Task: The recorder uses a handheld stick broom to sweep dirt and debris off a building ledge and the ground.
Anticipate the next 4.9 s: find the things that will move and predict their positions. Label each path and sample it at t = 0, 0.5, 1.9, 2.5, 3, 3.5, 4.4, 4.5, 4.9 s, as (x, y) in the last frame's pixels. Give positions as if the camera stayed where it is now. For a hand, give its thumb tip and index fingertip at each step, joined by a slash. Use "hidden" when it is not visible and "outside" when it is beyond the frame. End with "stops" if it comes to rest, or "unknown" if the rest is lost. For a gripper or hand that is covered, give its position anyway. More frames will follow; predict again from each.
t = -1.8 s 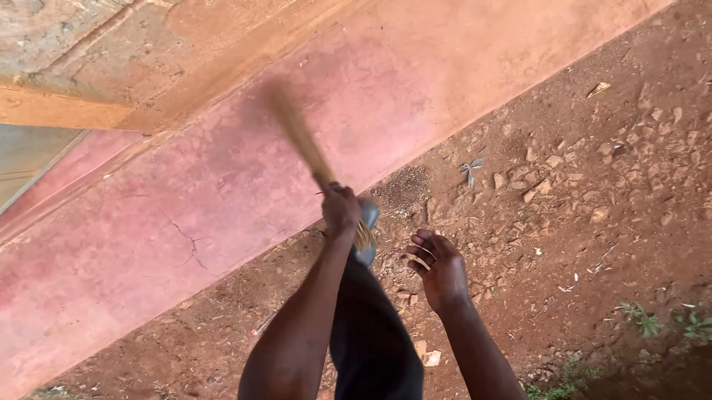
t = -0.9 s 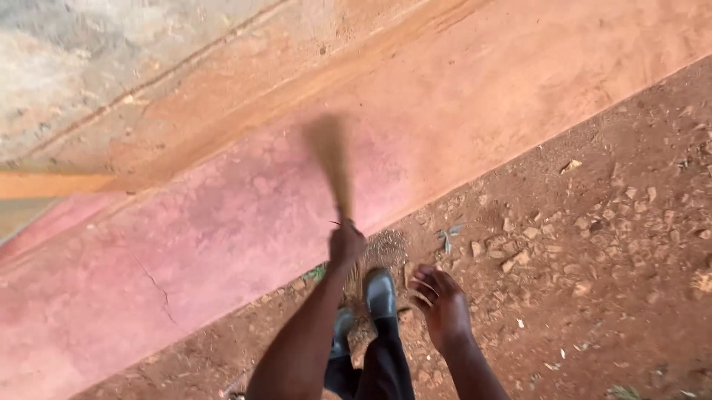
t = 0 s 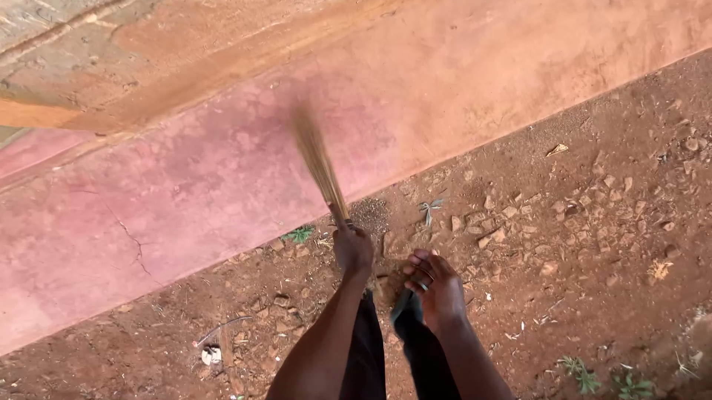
handheld stick broom: (332, 193) (347, 186) (378, 235) (387, 238) (473, 207) (503, 196) (439, 160) (496, 165) (431, 151)
left hand: (354, 226)/(336, 204) (366, 223)/(349, 191) (414, 258)/(417, 265) (395, 248)/(411, 260) (401, 251)/(407, 254) (387, 231)/(398, 232) (387, 227)/(405, 227) (385, 228)/(403, 227) (389, 224)/(410, 224)
right hand: (432, 255)/(417, 254) (438, 247)/(422, 250) (414, 283)/(409, 290) (393, 285)/(397, 276) (452, 236)/(453, 245) (476, 218)/(472, 226) (451, 192)/(452, 201) (472, 182)/(469, 192) (449, 185)/(450, 195)

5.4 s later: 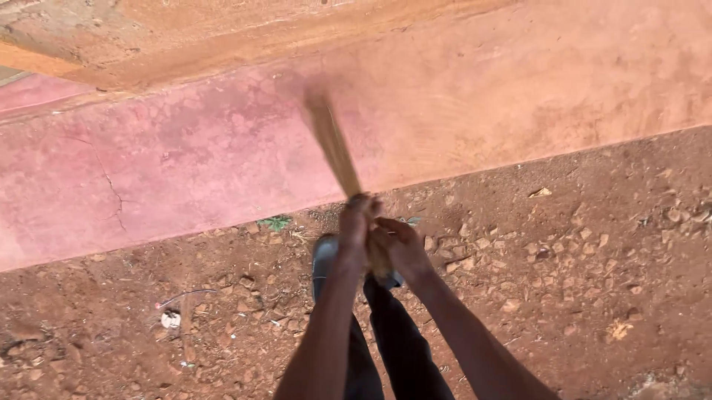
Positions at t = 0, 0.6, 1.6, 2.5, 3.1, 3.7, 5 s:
handheld stick broom: (349, 183) (431, 192) (382, 131) (350, 180) (381, 223) (428, 247) (511, 222)
left hand: (367, 196)/(374, 195) (422, 224)/(416, 196) (396, 164)/(384, 148) (365, 200)/(341, 181) (386, 248)/(379, 227) (423, 266)/(419, 249) (403, 241)/(402, 237)
right hand: (378, 229)/(375, 225) (452, 232)/(443, 231) (456, 228)/(441, 227) (462, 240)/(448, 240) (448, 246)/(435, 246) (439, 260)/(421, 268) (497, 248)/(501, 242)

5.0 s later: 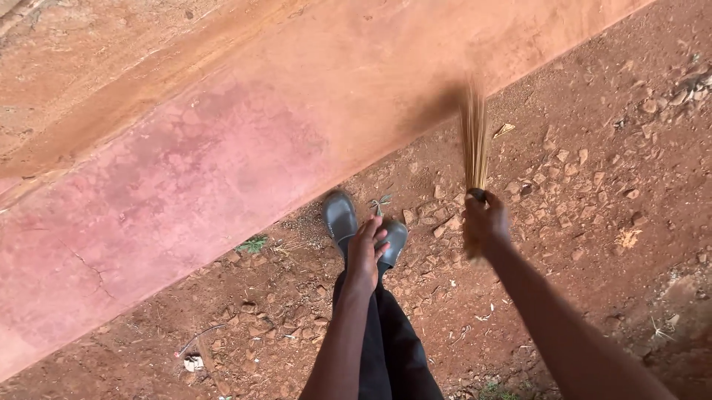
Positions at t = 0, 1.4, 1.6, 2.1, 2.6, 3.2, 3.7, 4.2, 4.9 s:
handheld stick broom: (475, 170) (374, 173) (474, 126) (397, 90) (383, 97) (429, 135) (417, 181) (406, 198) (402, 169)
left hand: (373, 221)/(375, 217) (355, 199)/(370, 206) (349, 190)/(365, 195) (328, 186)/(349, 190) (327, 180)/(344, 185) (345, 190)/(358, 193) (369, 196)/(376, 198) (378, 204)/(389, 220) (389, 188)/(401, 199)
right hand: (468, 200)/(472, 192) (392, 207)/(391, 188) (461, 153)/(462, 152) (407, 114)/(407, 139) (395, 137)/(400, 145) (439, 177)/(436, 182) (432, 222)/(430, 219) (417, 239)/(413, 227) (407, 211)/(416, 195)

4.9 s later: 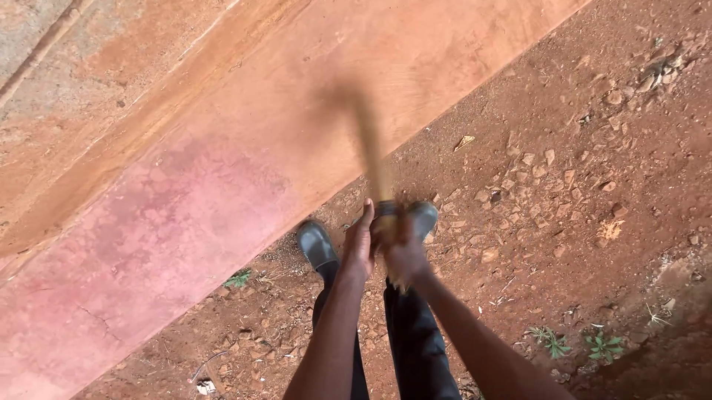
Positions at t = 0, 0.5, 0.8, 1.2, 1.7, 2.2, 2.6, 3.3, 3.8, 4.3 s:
handheld stick broom: (379, 186) (311, 189) (348, 194) (351, 172) (378, 166) (404, 201) (338, 228) (407, 208) (376, 209) (366, 198)
left hand: (368, 205)/(383, 214) (331, 204)/(320, 205) (352, 230)/(335, 199) (378, 207)/(345, 185) (388, 196)/(363, 181) (400, 220)/(385, 200) (381, 242)/(362, 240) (409, 232)/(396, 207) (395, 234)/(375, 216) (395, 220)/(367, 207)
right hand: (387, 227)/(397, 210) (399, 239)/(394, 227) (420, 225)/(412, 220) (423, 213)/(414, 210) (447, 215)/(437, 213) (446, 216)/(437, 215) (444, 221)/(436, 221) (447, 222)/(438, 221) (459, 227)/(448, 227) (468, 224)/(459, 222)

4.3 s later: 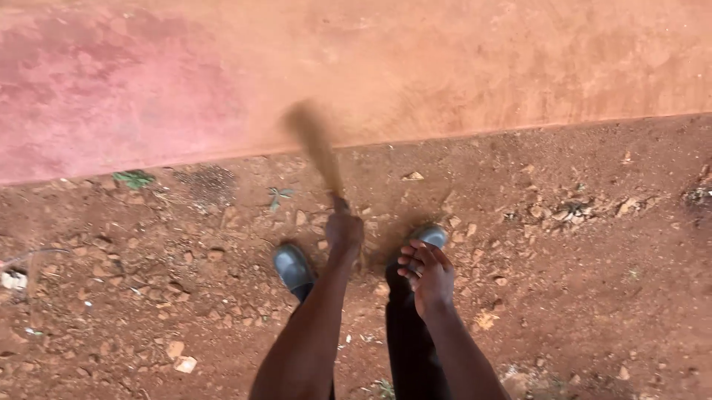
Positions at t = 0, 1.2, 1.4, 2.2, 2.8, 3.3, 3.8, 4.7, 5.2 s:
handheld stick broom: (334, 184) (413, 183) (371, 157) (444, 202) (403, 163) (411, 117) (440, 103) (478, 172) (454, 131)
left hand: (350, 218)/(331, 193) (406, 221)/(403, 183) (388, 195)/(368, 160) (416, 216)/(440, 196) (391, 203)/(396, 160) (391, 162)/(392, 123) (433, 151)/(436, 131) (372, 192)/(389, 193) (350, 180)/(367, 179)
right hand: (421, 250)/(414, 245) (461, 242)/(452, 239) (467, 242)/(456, 240) (478, 221)/(467, 217) (463, 211)/(452, 209) (465, 209)/(453, 207) (461, 187)/(450, 186) (457, 204)/(462, 215) (439, 162)/(436, 180)

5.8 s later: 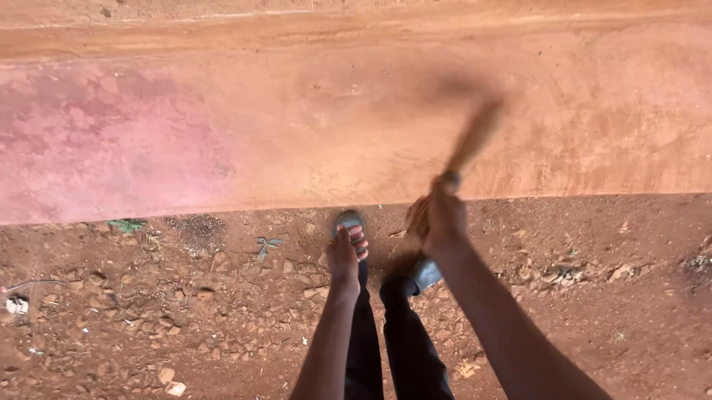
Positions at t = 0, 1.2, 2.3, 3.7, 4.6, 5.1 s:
handheld stick broom: (455, 170) (426, 183) (412, 232) (367, 254) (386, 225) (385, 208)
left hand: (343, 226)/(364, 229) (369, 228)/(386, 234) (384, 237)/(398, 241) (346, 259)/(362, 274) (336, 251)/(353, 262) (333, 248)/(355, 256)
right hand: (443, 177)/(419, 200) (446, 218)/(444, 222) (418, 269)/(417, 277) (381, 290)/(386, 263) (400, 250)/(405, 248) (395, 247)/(393, 238)

